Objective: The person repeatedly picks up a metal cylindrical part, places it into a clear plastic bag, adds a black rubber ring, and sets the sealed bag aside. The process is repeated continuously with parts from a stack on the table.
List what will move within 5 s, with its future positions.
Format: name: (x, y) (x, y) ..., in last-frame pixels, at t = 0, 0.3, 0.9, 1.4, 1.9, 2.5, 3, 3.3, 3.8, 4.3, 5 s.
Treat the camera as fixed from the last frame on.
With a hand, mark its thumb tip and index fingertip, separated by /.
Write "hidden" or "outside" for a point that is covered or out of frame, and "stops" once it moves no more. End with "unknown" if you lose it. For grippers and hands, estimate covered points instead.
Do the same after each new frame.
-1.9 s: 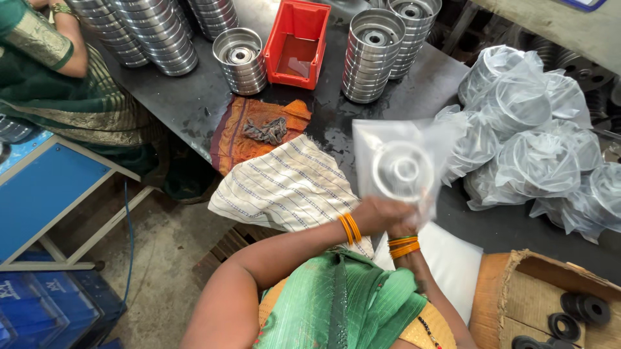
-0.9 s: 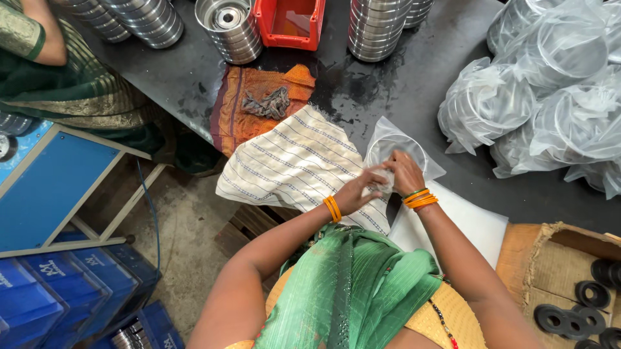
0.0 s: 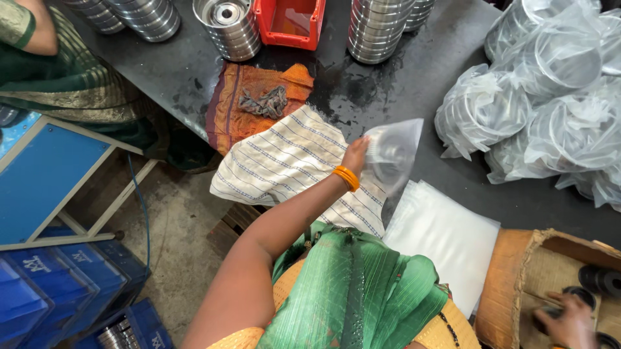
metal cylindrical part in clear plastic bag: (390, 155) (380, 163) (385, 170) (386, 169) (397, 160) (398, 165) (399, 155) (458, 39) (471, 49) (481, 52) (481, 52)
black rubber ring: (572, 301) (587, 284) (383, 161) hidden hidden (401, 161) (389, 169) (441, 54) hidden hidden hidden
left hand: (370, 136)/(376, 142) (351, 145)/(350, 145) (383, 177)/(380, 148) (370, 154)/(362, 139) (406, 170)/(406, 162) (383, 193)/(363, 148) (380, 190)/(369, 153) (378, 187)/(370, 155) (376, 181)/(370, 151) (376, 180)/(371, 153) (409, 200)/(409, 190)
right hand: (530, 304)/(547, 285) (572, 251)/(565, 249) (383, 147)/(386, 141) (359, 150)/(356, 138) (356, 182)/(352, 143) (402, 140)/(405, 135) (398, 158)/(415, 143) (453, 56)/(475, 33) (478, 46)/(487, 43) (426, 230)/(443, 221) (472, 231)/(475, 231)

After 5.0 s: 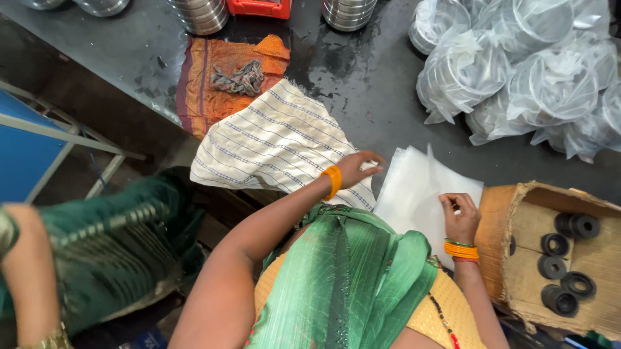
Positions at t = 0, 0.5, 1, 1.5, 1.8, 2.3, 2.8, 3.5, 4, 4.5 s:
clear plastic bag: (432, 194) (445, 197) (411, 146) (368, 128) (372, 125) (302, 80) (309, 59) (361, 107) (376, 103) (369, 130)
metal cylindrical part: outside outside outside outside outside outside (409, 2) (381, 148) (388, 132) (371, 130)
left hand: (380, 171)/(379, 162) (405, 191)/(396, 191) (397, 144)/(406, 143) (359, 127)/(342, 103) (356, 121)/(351, 112) (268, 76)/(270, 71) (328, 87)/(329, 83) (381, 136)/(403, 115) (394, 153)/(410, 130) (390, 173)/(394, 168)
right hand: (441, 196)/(443, 197) (469, 200)/(469, 203) (405, 176)/(413, 166) (388, 150)/(391, 152) (396, 123)/(385, 139) outside (412, 1)/outside (402, 150)/(399, 143) (410, 143)/(400, 137) (395, 146)/(380, 142)

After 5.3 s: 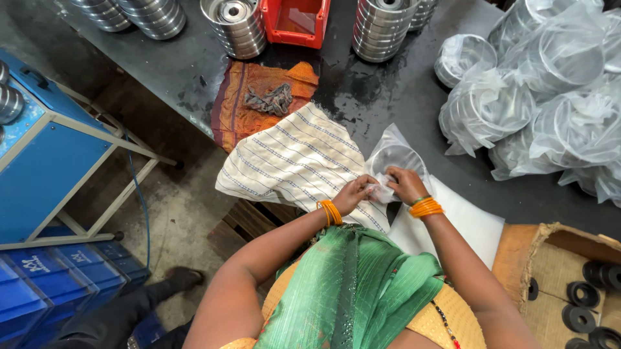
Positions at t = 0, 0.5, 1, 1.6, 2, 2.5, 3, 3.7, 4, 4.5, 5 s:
clear plastic bag: (396, 163) (389, 165) (392, 152) (385, 172) (389, 174) (389, 152) (392, 149) (391, 179) (401, 155) (483, 19) (485, 42)
metal cylindrical part: (398, 169) (389, 169) (390, 155) (381, 174) (379, 175) (380, 169) (384, 174) (389, 181) (401, 156) (484, 22) (487, 43)
black rubber ring: (533, 289) (533, 289) (464, 233) (388, 171) (372, 174) hidden hidden (390, 191) (392, 171) hidden hidden
left hand: (375, 192)/(379, 185) (370, 192)/(375, 188) (376, 145)/(380, 150) (364, 165)/(365, 152) (378, 184)/(374, 162) (399, 165)/(401, 157) (406, 177)/(404, 162) (364, 200)/(366, 159) (372, 199)/(365, 159) (375, 190)/(369, 157) (375, 183)/(369, 156)
right hand: (389, 183)/(386, 177) (461, 204)/(468, 188) (521, 287)/(526, 271) (393, 166)/(398, 160) (370, 156)/(368, 146) (398, 156)/(363, 142) (403, 163)/(363, 145) (397, 177)/(413, 164) (405, 159)/(414, 148) (474, 53)/(489, 28) (478, 73)/(485, 71)

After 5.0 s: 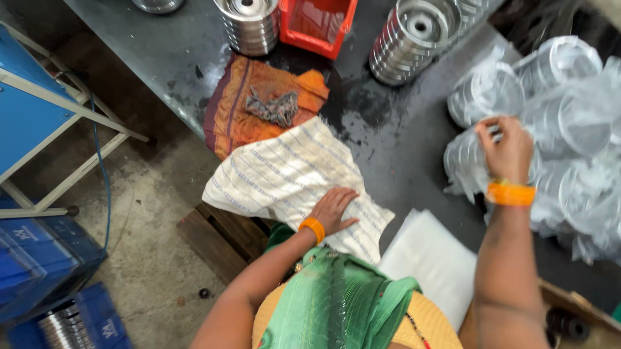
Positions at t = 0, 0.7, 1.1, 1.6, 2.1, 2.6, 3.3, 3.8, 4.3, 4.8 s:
clear plastic bag: (432, 264) (435, 271) (409, 249) (389, 209) (365, 193) (313, 123) (396, 188) (427, 203) (417, 219) (386, 209)
metal cylindrical part: (427, 19) (427, 19) (427, 19) (427, 19) (427, 19) (422, 34) (397, 219) (416, 208) (405, 213) (384, 211)
left hand: (358, 220)/(357, 193) (360, 230)/(359, 213) (392, 234)/(395, 229) (361, 205)/(341, 174) (329, 170)/(332, 162) (300, 145)/(292, 127) (395, 201)/(403, 193) (422, 254)/(435, 252) (410, 170)/(414, 174) (366, 225)/(369, 225)
right hand: (476, 135)/(482, 134) (439, 281)/(439, 278) (422, 277)/(436, 271) (400, 233)/(399, 239) (420, 216)/(396, 206) (415, 66)/(428, 50) (416, 239)/(416, 230) (426, 241)/(421, 227) (419, 231)/(421, 222) (368, 216)/(373, 212)

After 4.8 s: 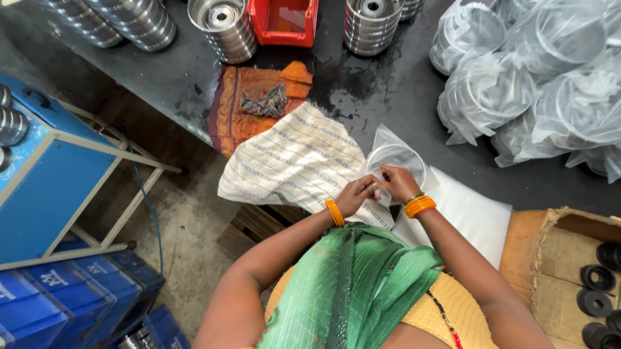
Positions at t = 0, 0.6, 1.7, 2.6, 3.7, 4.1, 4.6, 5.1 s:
clear plastic bag: (395, 165) (393, 164) (383, 176) (403, 162) (383, 179) (389, 197) outside (487, 13)
metal cylindrical part: (396, 170) (393, 168) (377, 179) (386, 178) (383, 178) (388, 197) outside (490, 11)
black rubber ring: (598, 278) (598, 278) (408, 181) hidden (383, 177) (377, 208) (465, 3) hidden
left hand: (378, 184)/(383, 186) (378, 191)/(382, 190) (367, 169)/(364, 158) (409, 171)/(412, 159) (366, 213)/(349, 167) (362, 204)/(359, 169) (366, 190)/(358, 159) (367, 187)/(360, 158)
right hand: (381, 178)/(385, 173) (604, 255)/outside (421, 164)/(413, 172) (374, 158)/(356, 152) (387, 159)/(390, 153) (386, 195)/(398, 185) (475, 15)/outside (481, 45)/(492, 41)

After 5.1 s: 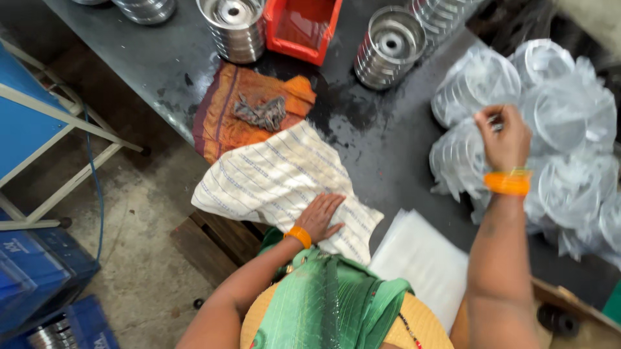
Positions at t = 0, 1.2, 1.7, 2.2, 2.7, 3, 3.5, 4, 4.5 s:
clear plastic bag: (422, 264) (457, 256) (379, 214) (381, 204) (342, 157) (281, 125) (357, 156) (382, 204) (383, 194)
metal cylindrical part: (396, 36) (396, 36) (396, 36) (396, 36) (396, 36) (399, 44) (415, 202) (388, 212) (385, 197)
left hand: (344, 223)/(343, 193) (385, 251)/(391, 231) (352, 205)/(358, 200) (365, 199)/(362, 195) (300, 143)/(297, 137) (263, 138)/(265, 117) (364, 172)/(374, 150) (389, 219)/(411, 201) (401, 251)/(408, 236)
right hand: (476, 121)/(486, 120) (448, 276)/(450, 270) (417, 242)/(411, 240) (411, 210)/(397, 225) (405, 101)/(412, 100) (390, 71)/(402, 61) (439, 222)/(446, 205) (411, 238)/(403, 223) (403, 228)/(399, 223)

